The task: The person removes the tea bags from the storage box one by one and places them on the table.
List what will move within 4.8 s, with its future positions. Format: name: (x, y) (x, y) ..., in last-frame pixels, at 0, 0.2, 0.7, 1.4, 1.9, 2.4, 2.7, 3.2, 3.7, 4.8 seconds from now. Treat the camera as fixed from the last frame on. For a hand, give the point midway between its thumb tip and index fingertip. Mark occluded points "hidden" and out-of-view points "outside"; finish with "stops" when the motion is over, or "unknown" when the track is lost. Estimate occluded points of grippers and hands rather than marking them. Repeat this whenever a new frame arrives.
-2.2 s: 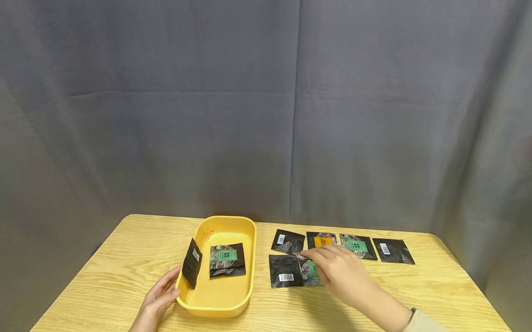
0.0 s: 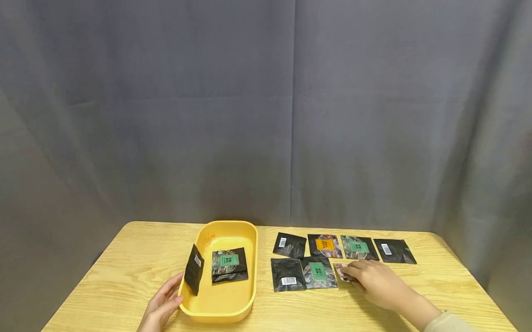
pink-label tea bag: (345, 274) (344, 275) (344, 277) (350, 276) (357, 275) stops
right hand: (344, 268) (343, 270) (341, 274) (325, 272) (300, 268) (273, 257) (259, 257) (243, 253) (234, 253) (227, 260)

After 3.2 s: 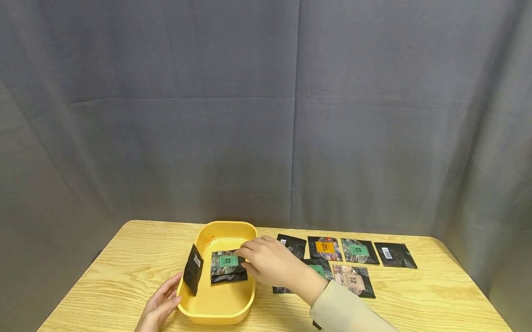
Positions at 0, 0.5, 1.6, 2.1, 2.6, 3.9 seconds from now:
green-label tea bag: (228, 262) (228, 262) (220, 263) (216, 255) (214, 248) (233, 245)
right hand: (242, 254) (233, 254) (226, 261) (228, 254) (229, 246) (244, 240)

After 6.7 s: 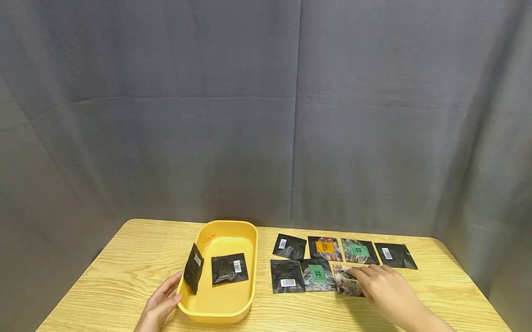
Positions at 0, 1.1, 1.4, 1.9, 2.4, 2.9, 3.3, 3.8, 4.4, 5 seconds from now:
green-label tea bag: (350, 273) (381, 273) (381, 277) (386, 284) (383, 288) (381, 288) (391, 287) stops
right hand: (348, 267) (382, 267) (381, 270) (378, 279) (377, 285) (377, 283) (366, 283) (341, 283) (315, 285) (295, 283)

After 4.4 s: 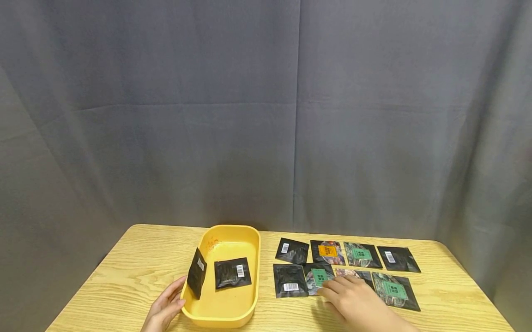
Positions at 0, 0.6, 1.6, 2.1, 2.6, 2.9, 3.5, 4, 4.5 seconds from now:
black tea bag with barcode: (233, 273) (233, 273) (233, 273) (233, 273) (233, 273) (233, 273) (222, 274) (215, 266) (215, 260)
right hand: (318, 289) (298, 286) (255, 272) (239, 272) (231, 270) (229, 269) (231, 273) (227, 267) (229, 258)

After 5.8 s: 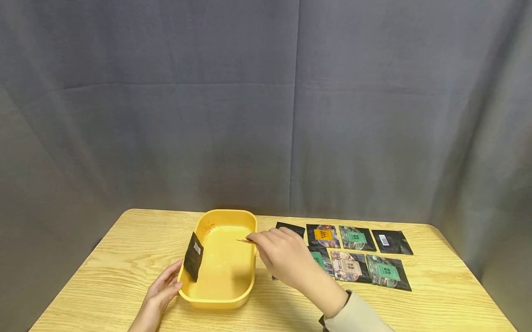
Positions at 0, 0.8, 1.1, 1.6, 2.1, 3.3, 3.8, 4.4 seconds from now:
black tea bag with barcode: (248, 242) (280, 254) (282, 267) (282, 283) (280, 290) (280, 303) (284, 307) (284, 307)
right hand: (254, 237) (282, 249) (281, 259) (284, 272) (283, 284) (277, 291) (255, 272) (231, 253)

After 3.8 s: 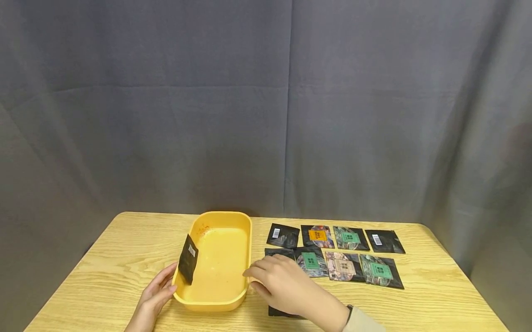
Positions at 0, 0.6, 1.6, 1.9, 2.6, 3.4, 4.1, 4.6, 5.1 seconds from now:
black tea bag with orange label: (188, 259) (188, 259) (186, 268) (187, 268) (192, 261) (203, 254) (238, 256) (278, 265) (304, 279)
right hand: (250, 274) (226, 255) (191, 246) (193, 246) (203, 241) (218, 237) (251, 244) (285, 257) (311, 270)

